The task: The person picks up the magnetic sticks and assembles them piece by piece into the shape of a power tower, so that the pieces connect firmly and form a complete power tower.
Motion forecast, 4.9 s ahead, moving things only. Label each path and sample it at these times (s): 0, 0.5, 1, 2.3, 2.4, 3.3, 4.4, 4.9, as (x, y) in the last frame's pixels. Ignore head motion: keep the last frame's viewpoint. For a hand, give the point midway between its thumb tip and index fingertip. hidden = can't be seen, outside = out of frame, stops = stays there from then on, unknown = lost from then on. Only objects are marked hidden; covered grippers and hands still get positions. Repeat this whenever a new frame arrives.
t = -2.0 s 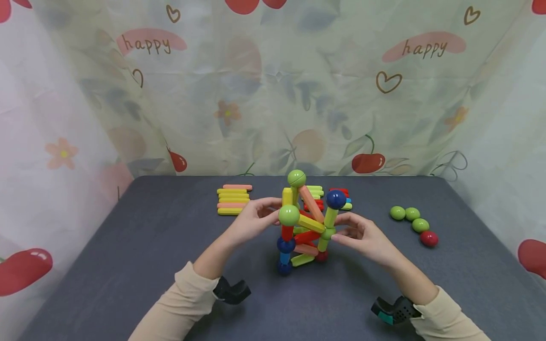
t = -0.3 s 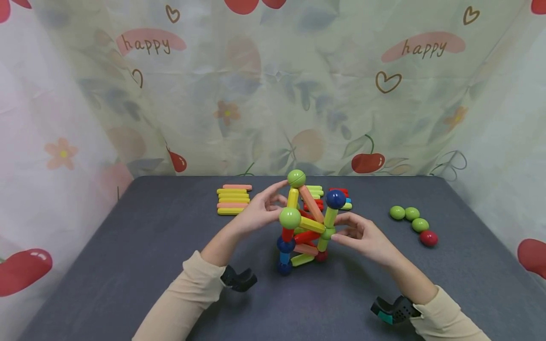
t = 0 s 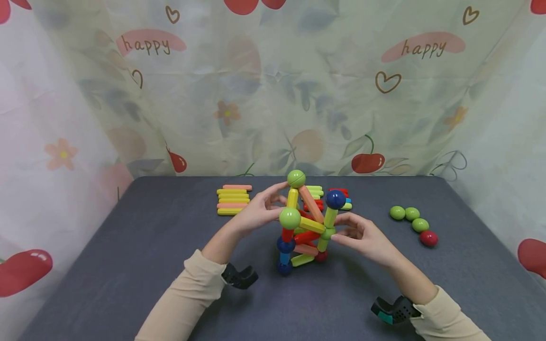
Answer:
magnetic stick-and-ball tower: (305, 232) (305, 232) (305, 233) (279, 230) (281, 230) (297, 235) (297, 236) (287, 237)
long yellow magnetic stick: (293, 199) (290, 199) (290, 199) (280, 198) (281, 198) (303, 205) (300, 208) (287, 209)
short light green magnetic stick: (346, 207) (346, 207) (346, 207) (339, 206) (340, 206) (327, 166) (301, 194) (284, 197)
left hand: (289, 194) (287, 196) (283, 224) (261, 218) (262, 217) (279, 218) (280, 201) (269, 214)
right hand: (330, 227) (329, 226) (329, 226) (341, 204) (340, 205) (327, 172) (303, 195) (321, 174)

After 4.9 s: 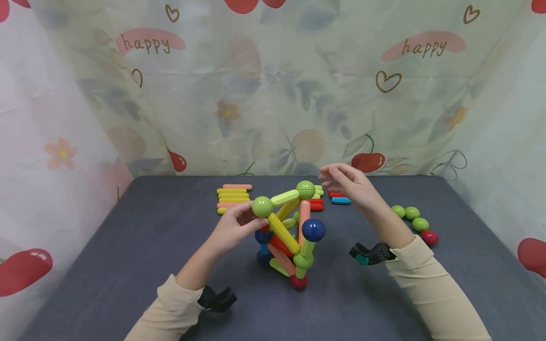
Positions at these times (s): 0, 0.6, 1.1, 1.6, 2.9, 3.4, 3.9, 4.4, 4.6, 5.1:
magnetic stick-and-ball tower: (288, 237) (275, 234) (276, 233) (293, 229) (297, 228) (297, 227) (287, 226) (267, 228) (266, 227) (271, 228)
long yellow magnetic stick: (288, 208) (272, 207) (273, 207) (286, 204) (290, 203) (287, 203) (278, 203) (267, 201) stops
short light green magnetic stick: (285, 197) (269, 197) (270, 196) (283, 194) (287, 193) (285, 192) (276, 191) (263, 189) stops
short blue magnetic stick: (340, 200) (339, 200) (337, 195) (317, 185) (312, 194) (309, 192) (301, 194) (285, 197) stops
short red magnetic stick: (317, 207) (317, 207) (317, 207) hidden hidden hidden hidden (313, 207) (313, 209) (325, 196)
left hand: (270, 213) (258, 216) (262, 226) (277, 224) (282, 225) (281, 225) (269, 220) (252, 215) (252, 215) (257, 217)
right hand: (321, 174) (339, 198) (337, 197) (322, 187) (316, 201) (314, 201) (323, 194) (317, 206) (318, 208) (327, 198)

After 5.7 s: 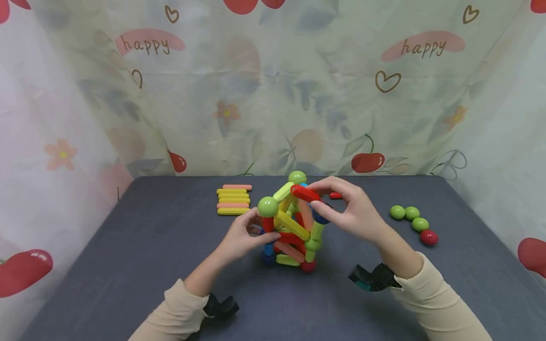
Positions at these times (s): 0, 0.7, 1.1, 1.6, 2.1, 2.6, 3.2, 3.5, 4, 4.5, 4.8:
short blue magnetic stick: (304, 187) (309, 191) (310, 192) (311, 193) (311, 194) (306, 197) (305, 197) (305, 197) (313, 200) stops
short red magnetic stick: (305, 194) (300, 208) (299, 210) (302, 211) (300, 211) (290, 212) stops
short red magnetic stick: (336, 196) (336, 196) (336, 196) (336, 196) (336, 196) (336, 196) (339, 198) (340, 195) (326, 161) (313, 166) (312, 165)
left hand: (276, 223) (271, 212) (272, 208) (275, 214) (276, 222) (269, 220) (272, 222) (271, 222) (276, 220) stops
right hand: (311, 197) (309, 212) (309, 213) (317, 212) (333, 194) (337, 187) (339, 199) (340, 194) (324, 162) (312, 168) (316, 164)

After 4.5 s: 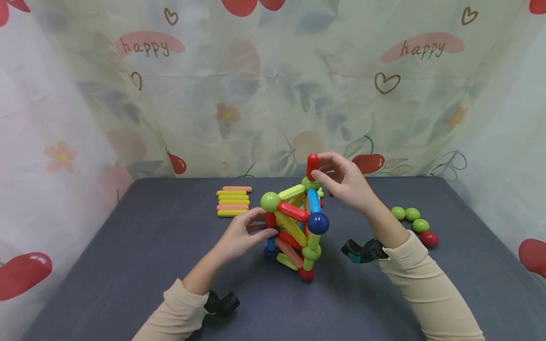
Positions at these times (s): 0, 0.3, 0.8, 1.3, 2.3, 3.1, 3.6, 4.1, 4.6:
short blue magnetic stick: (313, 201) (313, 201) (314, 201) (314, 201) (314, 201) (311, 200) (306, 200) (300, 200) (300, 200)
short red magnetic stick: (312, 168) (312, 167) (312, 167) (312, 167) (312, 167) (312, 167) (305, 167) stops
short red magnetic stick: (335, 192) (335, 192) (335, 192) (339, 194) (326, 191) (322, 203) (316, 204) (308, 205) (308, 205)
right hand: (312, 170) (315, 166) (331, 184) (336, 193) (323, 191) (318, 206) (323, 187) (313, 201) (318, 207)

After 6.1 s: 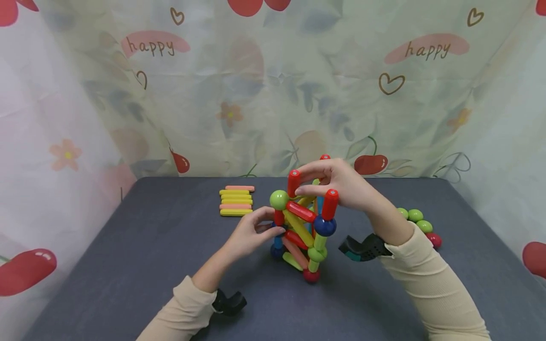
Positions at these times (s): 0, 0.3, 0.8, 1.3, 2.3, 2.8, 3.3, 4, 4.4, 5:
short red magnetic stick: (329, 204) (329, 204) (329, 203) (329, 204) (318, 206) stops
short red magnetic stick: (293, 184) (288, 183) (283, 181) (281, 179) (272, 179) stops
green magnetic ball: (402, 213) (402, 213) (402, 213) (402, 213) (402, 213) (394, 212) (351, 167) (320, 146) stops
right hand: (294, 185) (288, 186) (285, 182) (286, 179) (392, 199) (385, 205) (349, 166) (323, 146) (324, 145) (373, 161)

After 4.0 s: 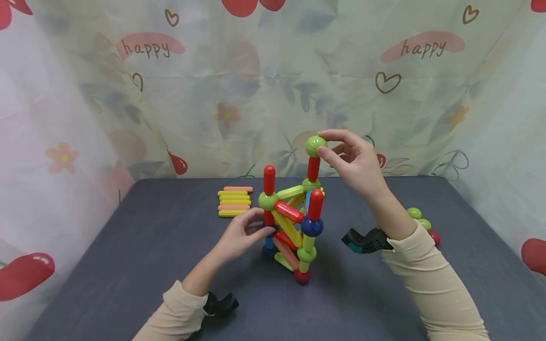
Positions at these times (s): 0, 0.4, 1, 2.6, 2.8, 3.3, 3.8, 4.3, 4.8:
green magnetic ball: (414, 213) (414, 213) (414, 213) (357, 164) (335, 173) (320, 182) stops
red magnetic ball: (435, 239) (435, 239) (435, 239) (435, 239) (435, 239) (435, 239) (435, 239) (435, 239) (426, 230)
right hand: (319, 146) (321, 145) (370, 160) (357, 164) (337, 172) (325, 178) (390, 180) (419, 221) (416, 225)

